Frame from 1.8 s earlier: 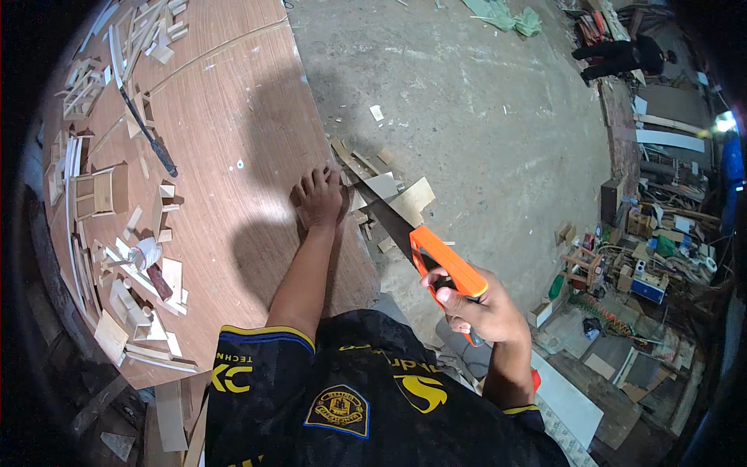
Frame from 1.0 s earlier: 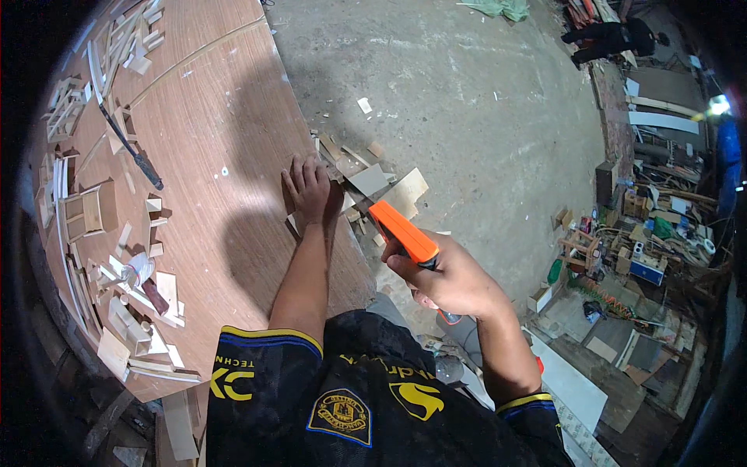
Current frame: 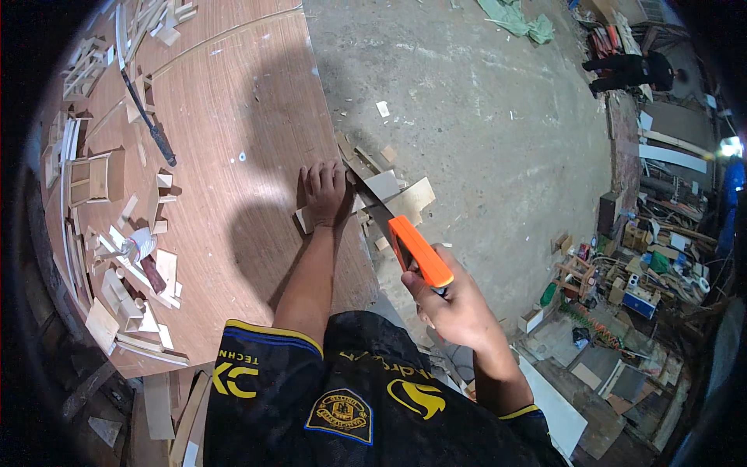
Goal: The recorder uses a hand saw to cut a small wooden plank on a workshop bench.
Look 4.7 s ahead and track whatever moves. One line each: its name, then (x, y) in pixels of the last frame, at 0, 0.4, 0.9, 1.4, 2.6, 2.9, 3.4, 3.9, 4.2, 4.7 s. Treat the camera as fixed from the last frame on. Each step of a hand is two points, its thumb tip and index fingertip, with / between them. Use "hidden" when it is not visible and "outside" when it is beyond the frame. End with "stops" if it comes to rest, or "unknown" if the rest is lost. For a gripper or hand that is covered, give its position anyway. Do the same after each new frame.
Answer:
hand saw with orange handle: (391, 226) (386, 231) (383, 205) (369, 184) (375, 200) (375, 211) (374, 193) (395, 237) (380, 204) (388, 222)
right hand: (403, 284)/(411, 275) (393, 305)/(402, 284) (392, 268)/(401, 247) (373, 232)/(377, 223) (389, 269)/(390, 248) (394, 280)/(395, 258) (380, 251)/(385, 231) (411, 297)/(414, 282) (389, 274)/(394, 255) (399, 305)/(396, 294)

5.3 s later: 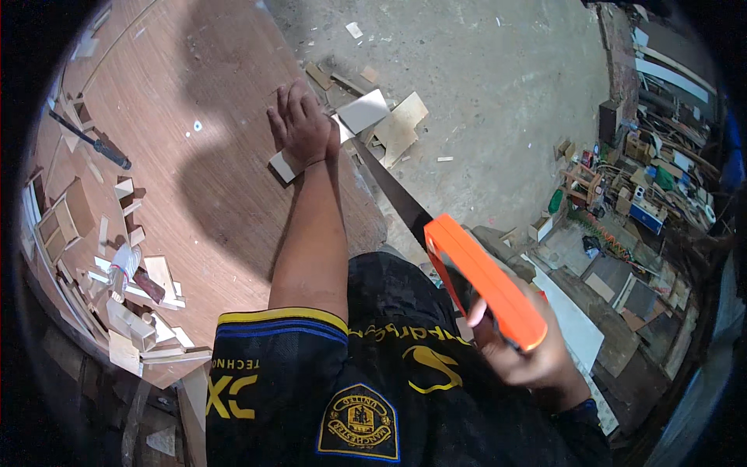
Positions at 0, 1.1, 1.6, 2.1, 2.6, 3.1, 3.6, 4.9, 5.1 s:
hand saw with orange handle: (420, 222) (418, 233) (391, 208) (447, 240) (527, 241) (463, 234) (335, 201) (283, 156) (283, 203)
small wooden plank: (340, 128) (332, 120) (319, 123) (376, 162) (345, 244) (326, 390) (203, 399) (229, 409) (270, 395)
left hand: (317, 100)/(307, 88) (309, 98)/(301, 89) (316, 147)/(301, 120) (378, 188)/(358, 164) (370, 249)/(347, 229) (346, 395)/(321, 374) (252, 394)/(217, 399) (258, 400)/(226, 422) (284, 389)/(253, 412)
right hand: (478, 342)/(470, 316) (444, 307)/(439, 299) (426, 268)/(422, 263) (477, 301)/(474, 292) (521, 317)/(516, 313) (487, 299)/(484, 301) (383, 287)/(378, 286) (310, 234)/(307, 225) (325, 267)/(321, 257)

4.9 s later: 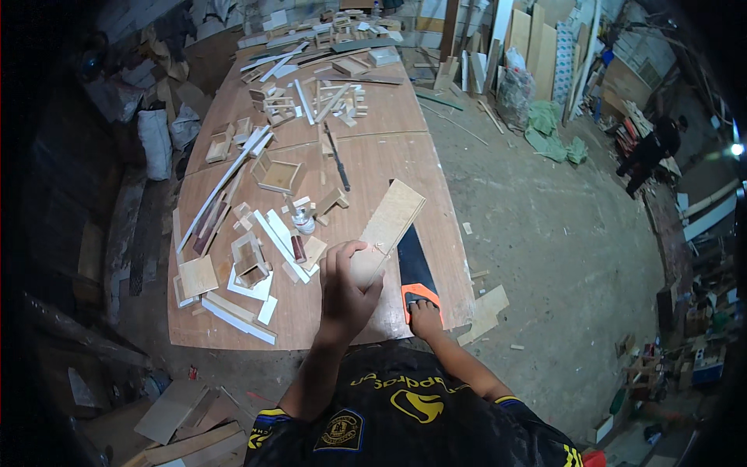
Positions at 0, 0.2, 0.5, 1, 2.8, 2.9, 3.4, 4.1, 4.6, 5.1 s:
small wooden plank: (383, 232) (408, 249) (480, 279) (514, 332) (602, 317) (600, 318) (600, 327) (557, 286) (539, 292) (484, 301)
left hand: (377, 275)/(361, 246) (397, 285)/(385, 254) (451, 305)/(459, 274) (500, 341)/(511, 324) (595, 340)/(588, 316) (594, 342)/(587, 317) (592, 349)/(589, 325) (536, 312)/(546, 285) (520, 313)/(526, 289) (477, 310)/(469, 299)
right hand: (413, 315)/(413, 309) (430, 303)/(430, 295) (500, 302)/(505, 288) (513, 337)/(515, 335) (605, 336)/(614, 330) (605, 335)/(611, 331) (611, 334)/(613, 333) (593, 315)/(602, 302) (548, 307)/(554, 292) (502, 302)/(502, 295)

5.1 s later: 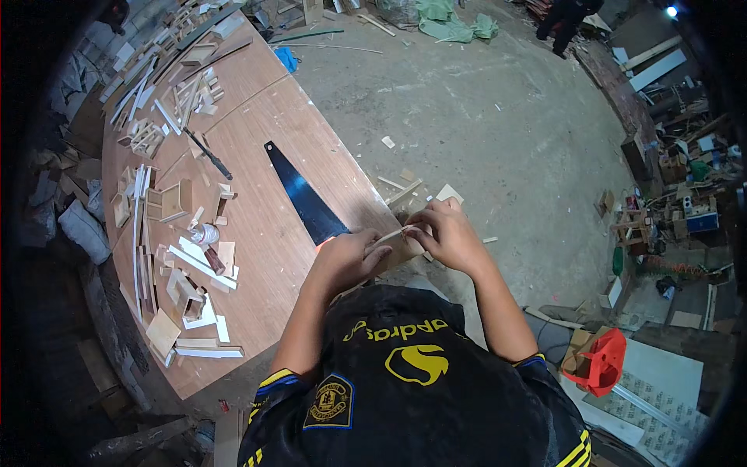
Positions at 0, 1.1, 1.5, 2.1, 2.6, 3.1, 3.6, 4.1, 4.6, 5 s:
small wooden plank: (394, 239) (396, 265) (386, 259) (369, 277) (394, 296) (385, 308) (343, 290) (295, 262) (287, 264) (291, 266)
left hand: (388, 253)/(378, 242) (380, 281)/(391, 254) (383, 279)/(377, 253) (389, 293)/(364, 283) (405, 317)/(381, 300) (398, 325)/(367, 313) (360, 303)/(329, 295) (305, 281)/(280, 268) (294, 281)/(274, 265) (297, 282)/(279, 266)
right hand: (416, 232)/(415, 222) (407, 281)/(410, 253) (422, 280)/(441, 242) (509, 343)/(507, 343) (507, 269)/(504, 266) (494, 291)/(493, 290) (482, 274)/(481, 274) (423, 263)/(424, 257) (348, 280)/(340, 265) (345, 276)/(343, 265)

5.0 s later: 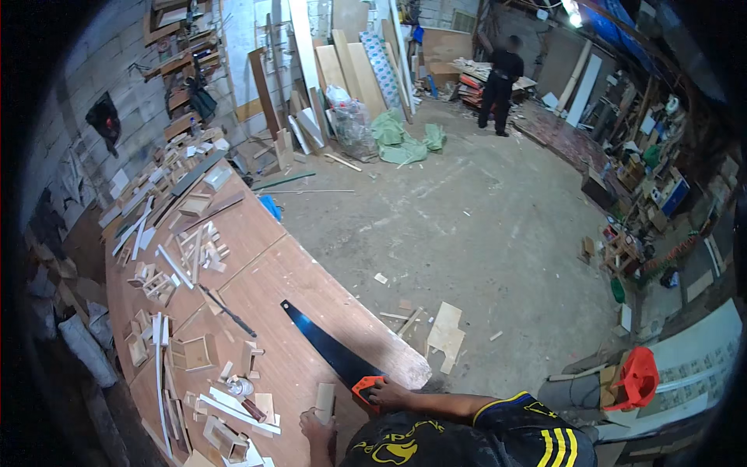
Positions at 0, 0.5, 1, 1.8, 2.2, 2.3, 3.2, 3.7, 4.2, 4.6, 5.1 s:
hand saw with orange handle: (341, 360) (356, 336) (496, 342) (528, 350) (510, 347) (501, 344) (468, 316) (418, 314) (420, 317) (420, 316) (412, 310)
small wooden plank: (324, 407) (332, 406) (378, 386) (385, 353) (392, 356) (392, 359) (387, 334) (390, 330) stops
left hand: (334, 420)/(314, 409) (346, 418)/(324, 408) (386, 397)/(369, 383) (391, 367)/(374, 353) (395, 368)/(380, 355) (395, 370)/(381, 356) (389, 343)/(378, 326) stops
right hand: (379, 407)/(375, 398) (390, 385)/(389, 375) (497, 370)/(502, 366) (530, 381)/(534, 378) (523, 373)/(526, 370) (520, 371)/(523, 368) (502, 354)/(503, 354) (477, 362)/(477, 355) (476, 367)/(478, 360) (476, 370)/(478, 362) (471, 371)/(473, 361)

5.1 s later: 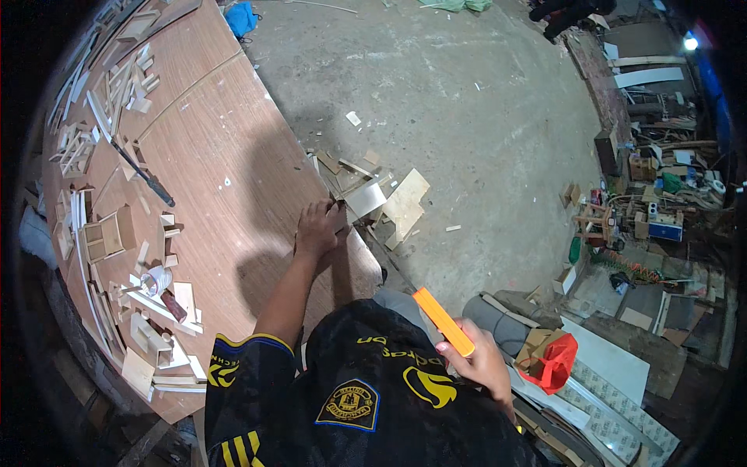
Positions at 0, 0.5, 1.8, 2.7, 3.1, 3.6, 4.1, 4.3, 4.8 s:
hand saw with orange handle: (400, 272) (404, 272) (366, 231) (363, 232) (366, 220) (365, 212) (360, 220) (362, 226) (352, 229)
left hand: (345, 226)/(335, 205) (345, 228)/(334, 205) (316, 206)/(315, 198) (314, 197)/(304, 204) (332, 204)/(320, 206) (329, 206)/(319, 206) (305, 190)/(300, 195) (308, 168)/(302, 173) (299, 187)/(293, 192)
right hand: (438, 347)/(444, 329) (445, 344)/(450, 326) (373, 286)/(379, 259) (371, 284)/(375, 260) (399, 288)/(393, 263) (393, 279)/(389, 245) (362, 277)/(357, 247) (359, 281)/(351, 231) (346, 276)/(348, 258)

